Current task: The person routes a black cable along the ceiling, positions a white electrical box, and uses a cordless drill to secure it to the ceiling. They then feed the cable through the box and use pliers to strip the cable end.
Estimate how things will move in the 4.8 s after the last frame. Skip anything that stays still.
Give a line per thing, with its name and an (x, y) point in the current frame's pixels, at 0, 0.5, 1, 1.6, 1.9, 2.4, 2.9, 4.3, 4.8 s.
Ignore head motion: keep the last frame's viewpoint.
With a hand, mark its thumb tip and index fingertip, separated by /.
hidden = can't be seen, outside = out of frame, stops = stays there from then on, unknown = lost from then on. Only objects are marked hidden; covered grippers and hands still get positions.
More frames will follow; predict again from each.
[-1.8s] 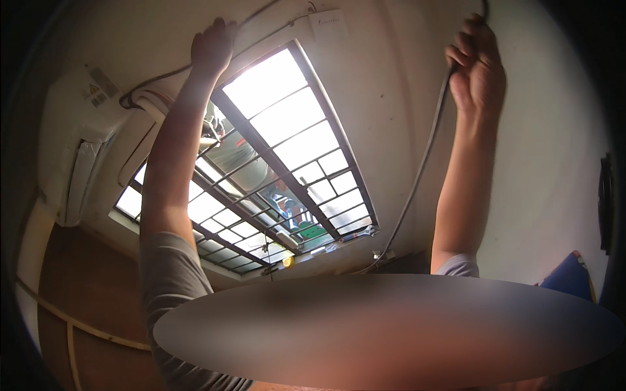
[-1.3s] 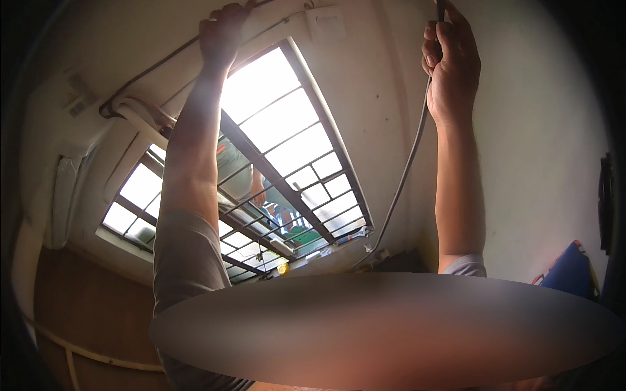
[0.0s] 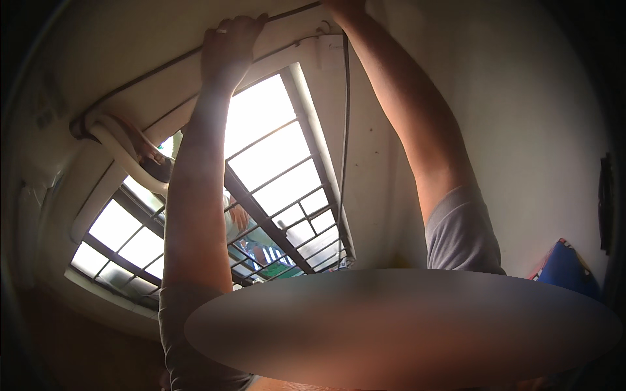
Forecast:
black cable: (298, 10) (300, 11) (357, 36) (433, 120) (435, 110) outside outside (406, 105) (326, 26)
left hand: (242, 37)/(263, 16) (241, 38)/(261, 17) (240, 37)/(257, 19) (238, 32)/(252, 20) (250, 34)/(252, 25) (255, 39)/(253, 31) (259, 38)/(255, 33) (233, 16)/(242, 19) (234, 14)/(246, 19)
right hand: outside outside outside (446, 28)/(440, 17) (435, 19)/(428, 6) (466, 22)/(465, 12) (465, 41)/(464, 40) (413, 6)/outside outside

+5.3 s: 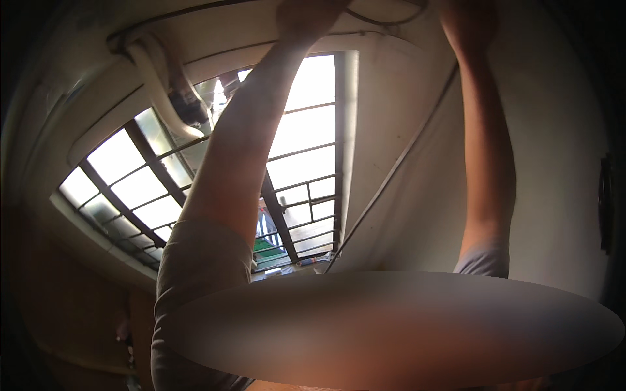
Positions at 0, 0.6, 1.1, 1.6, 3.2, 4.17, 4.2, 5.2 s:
black cable: (401, 22) (401, 27) (411, 25) (437, 110) (339, 306) (265, 303) (279, 310) (334, 281)
left hand: outside (359, 30)/(358, 57) (340, 45)/(325, 41) (413, 107)/(397, 94) (305, 318)/(297, 306) (254, 304)/(252, 304) (255, 302)/(253, 302) (227, 287)/(221, 283)
right hand: outside outside (479, 5)/outside (448, 53)/(442, 45) (324, 305)/(322, 291) (300, 322)/(302, 318) (295, 315)/(297, 310) (341, 268)/(337, 267)

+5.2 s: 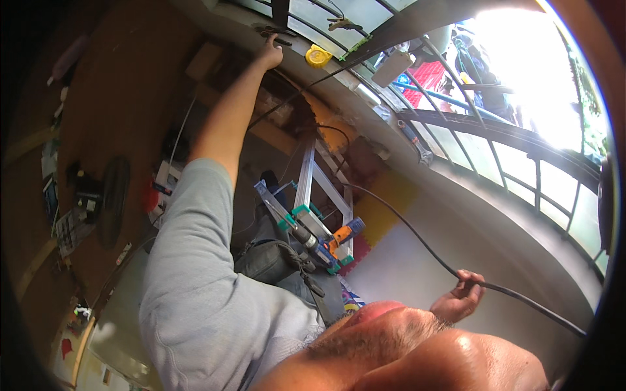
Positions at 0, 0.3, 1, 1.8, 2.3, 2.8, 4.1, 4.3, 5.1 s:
black cable: (452, 272) (447, 263) (491, 282) (547, 356) hidden hidden hidden hidden outside
orange and black pliers: (271, 35) (271, 33) (173, 114) hidden hidden (187, 207) (204, 224) (221, 254) outside
left hand: (280, 45)/(276, 32) (285, 38)/(277, 37) (181, 112)/(187, 102) (183, 191)/(185, 179) (184, 236)/(184, 225) (185, 191)/(188, 172) (198, 218)/(197, 205) (200, 228)/(199, 217) outside/(479, 374)
right hand: (477, 288)/(474, 275) (481, 288)/(477, 276) (484, 297)/(479, 287) unknown

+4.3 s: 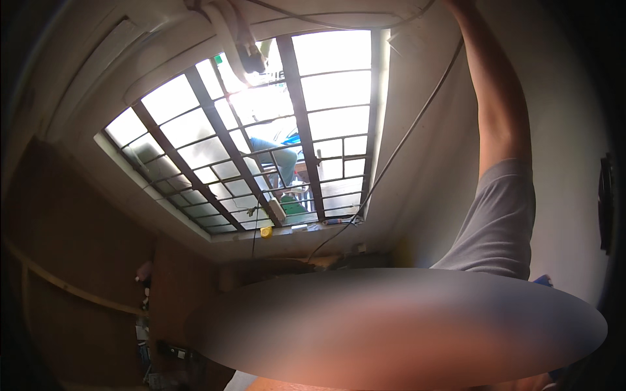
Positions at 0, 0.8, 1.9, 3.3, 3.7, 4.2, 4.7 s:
black cable: (459, 49) (349, 178) (338, 201) (316, 206) (318, 204) (315, 207) (321, 213)
orange and black pliers: (254, 313) (281, 218) (389, 209) (340, 270) (339, 281) (335, 252) (311, 232)
left hand: (259, 340)/(257, 337) (277, 231)/(284, 218) (326, 206)/(321, 207) (304, 212)/(300, 214) (305, 210)/(300, 213) (305, 210)/(299, 215) (306, 217)/(302, 218)
right hand: outside (372, 195)/(359, 186) (368, 219)/(372, 216) (335, 295)/(345, 278) (343, 291)/(342, 279) (335, 265)/(327, 262) (311, 244)/(308, 236)

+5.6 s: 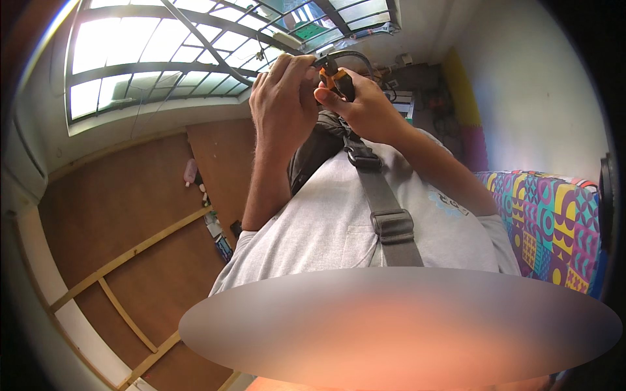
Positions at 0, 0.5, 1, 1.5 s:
black cable: (344, 53) (340, 57) (229, 60) hidden
orange and black pliers: (333, 76) (353, 81) (351, 41) outside
left hand: (307, 74)/(311, 61) (345, 73)/(337, 69) (296, 94)/(294, 91) (267, 148)/(250, 117)
right hand: (318, 95)/(329, 90) (328, 86)/(340, 93) (343, 42)/(342, 40) outside

